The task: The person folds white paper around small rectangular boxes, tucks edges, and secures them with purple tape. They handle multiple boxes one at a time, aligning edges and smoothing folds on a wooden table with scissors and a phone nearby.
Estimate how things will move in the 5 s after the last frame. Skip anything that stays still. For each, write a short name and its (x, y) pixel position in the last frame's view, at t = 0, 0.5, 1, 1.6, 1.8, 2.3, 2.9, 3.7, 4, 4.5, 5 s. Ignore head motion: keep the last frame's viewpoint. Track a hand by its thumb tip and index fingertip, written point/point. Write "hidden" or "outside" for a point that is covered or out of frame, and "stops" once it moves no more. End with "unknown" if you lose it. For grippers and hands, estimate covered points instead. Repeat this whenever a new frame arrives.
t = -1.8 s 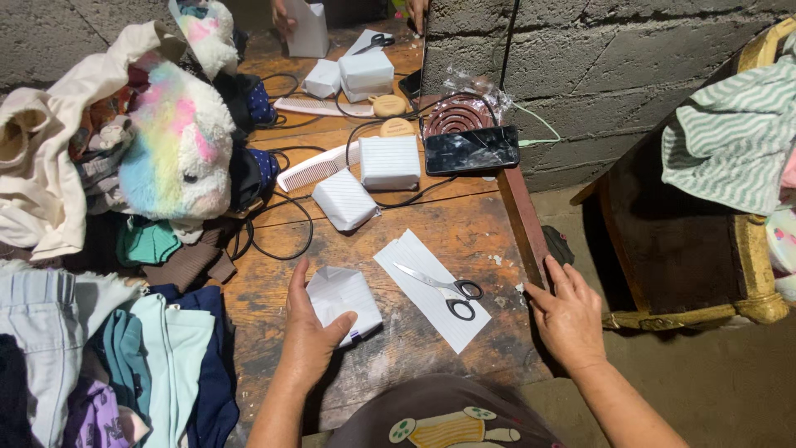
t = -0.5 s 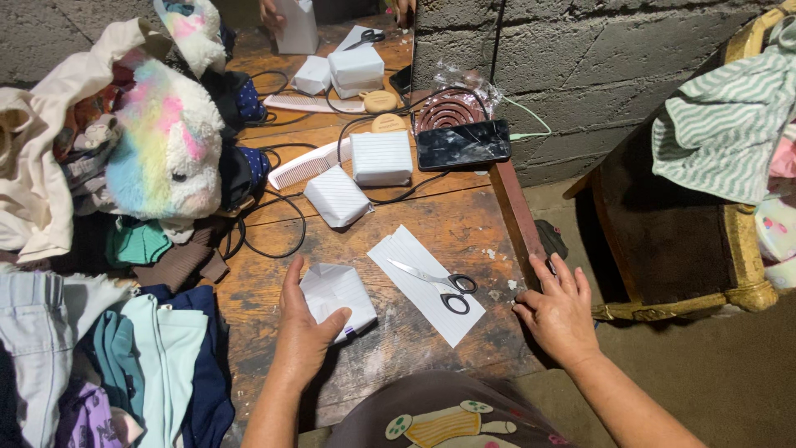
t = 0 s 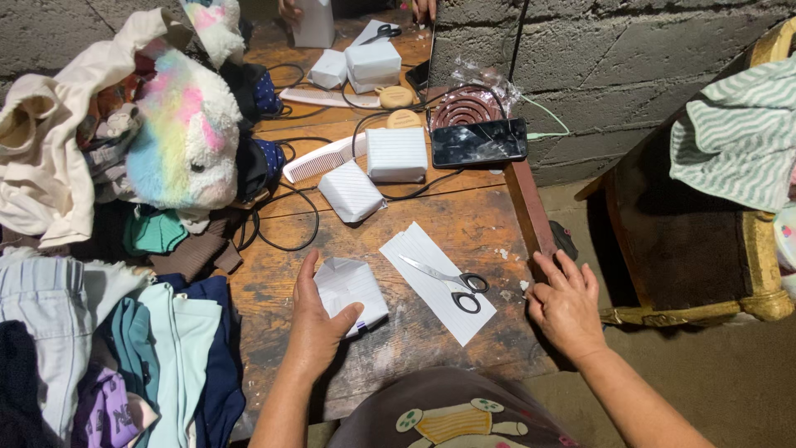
small piece of clear tape: hidden hidden hidden hidden hidden hidden hidden hidden hidden (527, 265) (507, 264)
right hand: (534, 302)/(534, 295) (537, 322)/(537, 310) (529, 315)/(532, 317) (531, 298)/(534, 287) (537, 278)/(522, 255) (520, 276)/(527, 271) (537, 279)/(506, 257) (523, 262)/(519, 256) (509, 257)/(505, 250) (529, 264)/(532, 255) (514, 265)/(515, 254)

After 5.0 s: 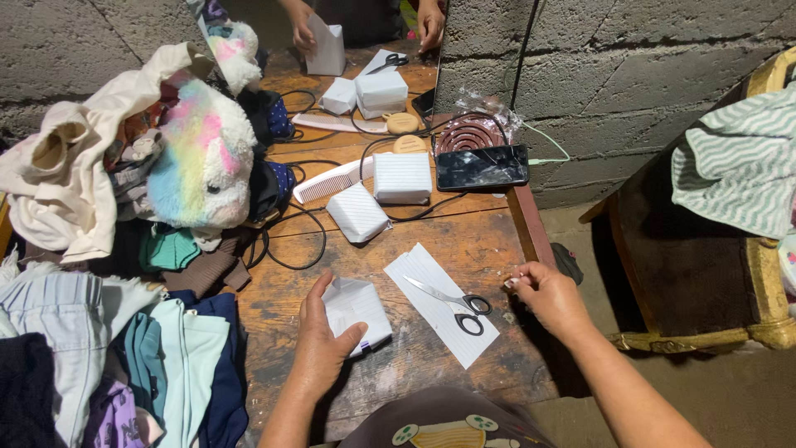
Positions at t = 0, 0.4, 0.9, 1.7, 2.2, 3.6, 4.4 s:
small piece of clear tape: (510, 284) (490, 276) (493, 271) (409, 308) (370, 333) hidden hidden
right hand: (517, 285)/(519, 273) (492, 279)/(496, 275) (502, 268)/(494, 266) (419, 313)/(414, 306) (381, 335)/(378, 327) (396, 348)/(369, 334) (399, 337)/(372, 336)

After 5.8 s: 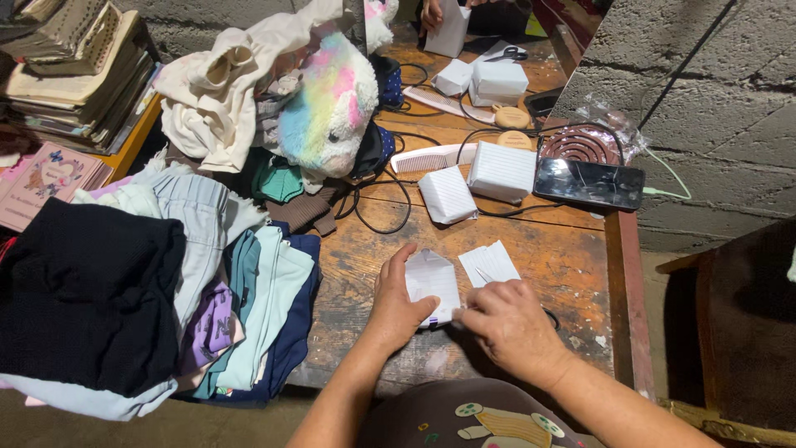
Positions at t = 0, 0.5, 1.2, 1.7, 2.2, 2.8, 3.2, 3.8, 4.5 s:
right hand: (475, 326)/(457, 312) (561, 283)/(571, 279) (576, 311)/(579, 306) (578, 319)/(592, 318) (579, 299)/(570, 281) (481, 321)/(466, 302) (457, 313)/(461, 306) (443, 318)/(448, 305) (584, 400)/(587, 391)

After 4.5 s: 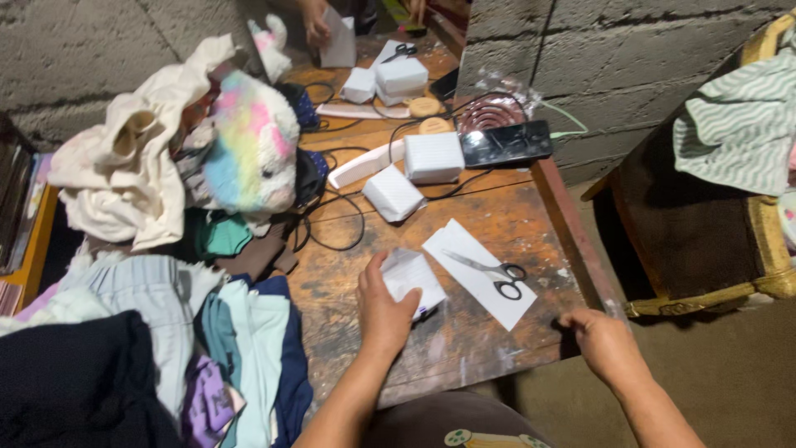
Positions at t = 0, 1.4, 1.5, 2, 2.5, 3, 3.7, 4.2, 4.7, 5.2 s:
right hand: (571, 327)/(570, 319) (465, 300)/(468, 297) (445, 304)/(449, 301) (431, 300)/(429, 246) (441, 294)/(433, 248) (562, 266)/(559, 261) (554, 258)/(548, 254) (558, 251)/(562, 246) (559, 265)/(562, 257) (525, 224)/(527, 219)

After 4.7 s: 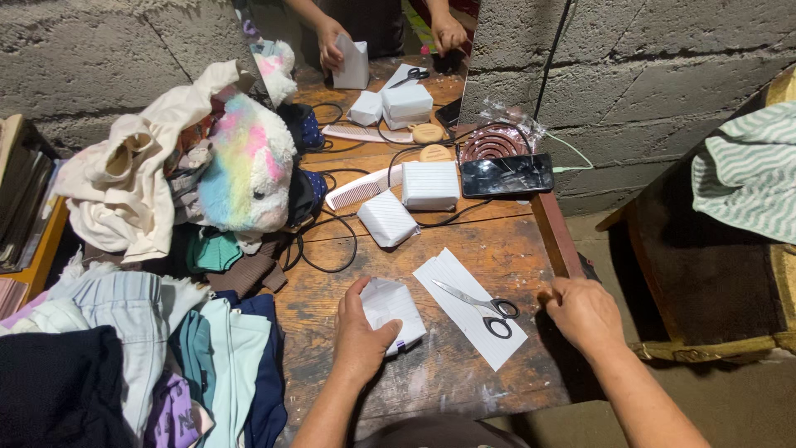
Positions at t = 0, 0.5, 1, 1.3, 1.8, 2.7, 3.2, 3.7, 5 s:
right hand: (553, 304)/(557, 296) (523, 257)/(525, 252) (515, 261)/(517, 267) (542, 274)/(558, 274) (582, 276)/(580, 263) (518, 287)/(521, 284) (436, 323)/(432, 316) (430, 348)/(402, 329) (422, 324)/(426, 315)

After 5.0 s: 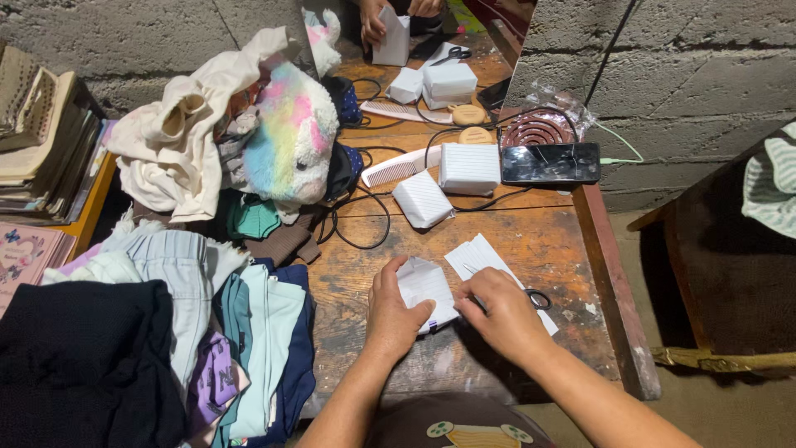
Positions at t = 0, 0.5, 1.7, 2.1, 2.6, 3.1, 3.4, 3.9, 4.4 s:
left hand: (431, 307)/(401, 257) (430, 306)/(401, 256) (424, 299)/(416, 269) stops
right hand: (461, 304)/(465, 296) (462, 295)/(464, 301) (427, 335)/(408, 318) (428, 338)/(408, 323) (437, 328)/(416, 317) (430, 345)/(438, 338) (450, 302)/(451, 296) (470, 274)/(460, 283) (432, 282)/(433, 278)

